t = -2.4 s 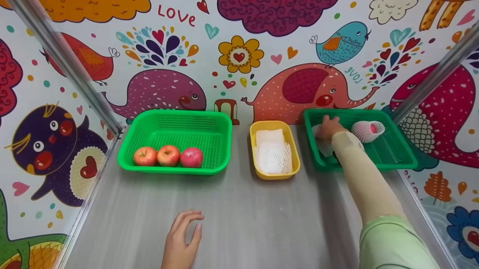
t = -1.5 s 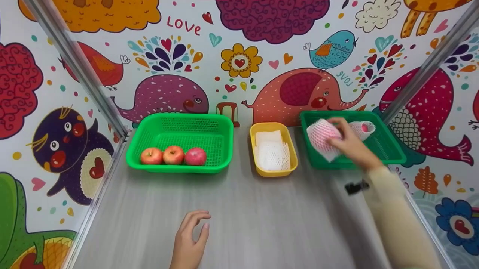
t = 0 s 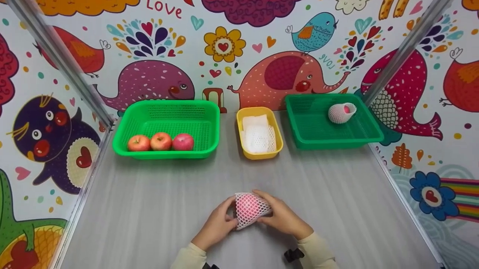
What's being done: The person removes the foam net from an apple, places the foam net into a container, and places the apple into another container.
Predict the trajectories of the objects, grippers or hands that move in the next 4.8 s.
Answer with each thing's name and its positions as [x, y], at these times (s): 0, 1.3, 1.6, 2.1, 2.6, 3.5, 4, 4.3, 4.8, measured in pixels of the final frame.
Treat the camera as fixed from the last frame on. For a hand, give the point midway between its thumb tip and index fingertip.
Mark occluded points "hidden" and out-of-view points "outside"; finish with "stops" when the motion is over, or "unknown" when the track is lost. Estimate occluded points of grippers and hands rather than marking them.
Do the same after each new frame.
red apple: [249, 208] [235, 207] [235, 208] [234, 207] [162, 130] [152, 130] [154, 127] [150, 128] [150, 128]
white foam net: [250, 209] [254, 122] [252, 125] [248, 129] [247, 130] [248, 131] [249, 127] [251, 123] [251, 123]
left hand: [238, 211] [237, 212] [237, 211] [236, 208] [167, 133] [151, 128] [160, 126] [191, 177] [207, 196]
right hand: [254, 208] [258, 132] [241, 135] [241, 132] [238, 138] [237, 134] [245, 135] [286, 171] [333, 169]

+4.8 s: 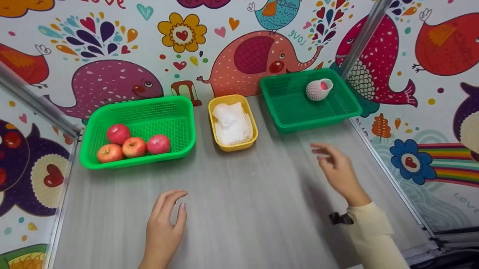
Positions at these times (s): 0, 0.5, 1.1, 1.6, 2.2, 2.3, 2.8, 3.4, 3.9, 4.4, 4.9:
pinkish-red apple: [317, 90] [317, 90] [317, 92] [317, 96] [315, 94] [311, 92] [301, 138] [239, 204] [226, 202] [223, 207] [223, 207]
white foam net: [319, 90] [319, 90] [316, 92] [316, 96] [314, 94] [310, 92] [298, 138] [239, 209] [242, 201] [245, 110] [234, 117]
left hand: [186, 203] [181, 216] [169, 221] [176, 223] [172, 225] [173, 223] [201, 215] [229, 210] [225, 206] [224, 211] [224, 211]
right hand: [313, 153] [329, 89] [318, 90] [316, 95] [313, 95] [311, 93] [296, 141] [240, 208] [247, 195] [251, 123] [228, 130]

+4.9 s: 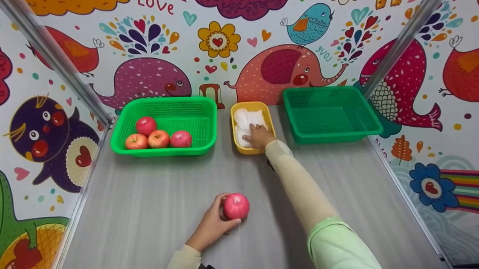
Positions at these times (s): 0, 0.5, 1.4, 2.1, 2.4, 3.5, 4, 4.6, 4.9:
pinkish-red apple: [236, 206] [189, 144] [175, 123] stops
left hand: [236, 209] [194, 147] [177, 123] [188, 174] [186, 196] [184, 129] [203, 172] [182, 140] [190, 140]
right hand: [248, 134] [247, 137] [248, 137] [273, 154] [288, 182] unknown

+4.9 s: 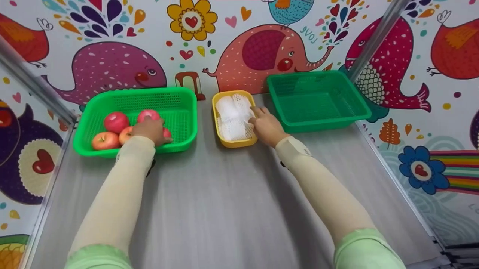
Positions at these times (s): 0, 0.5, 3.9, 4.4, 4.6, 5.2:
pinkish-red apple: [162, 135] [169, 120] [249, 231] [252, 235] [254, 232] [253, 237]
white foam net: [243, 110] [247, 114] [260, 234] [261, 235] [262, 233] [256, 235]
left hand: [167, 135] [173, 125] [243, 238] [243, 237] [244, 237] [230, 233]

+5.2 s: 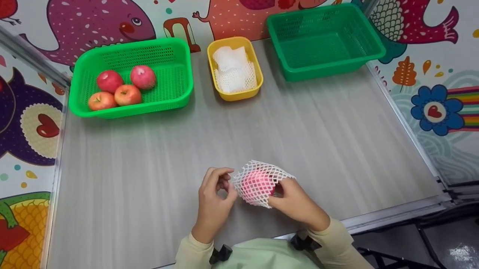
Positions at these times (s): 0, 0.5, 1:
pinkish-red apple: [257, 185] [244, 181] [243, 177]
white foam net: [259, 183] [252, 180] [243, 175]
left hand: [233, 182] [236, 176] [241, 175]
right hand: [264, 193] [257, 191] [245, 186]

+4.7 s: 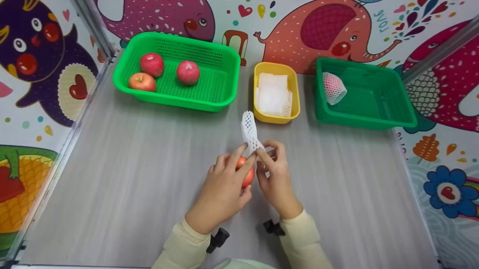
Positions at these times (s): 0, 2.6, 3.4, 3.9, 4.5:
orange-red apple: [243, 172] [263, 166] [259, 167] [244, 158] [330, 106]
white foam net: [249, 132] [272, 167] [262, 165] [252, 160] [330, 106]
left hand: [253, 174] [249, 170] [249, 164] [247, 157] [238, 124]

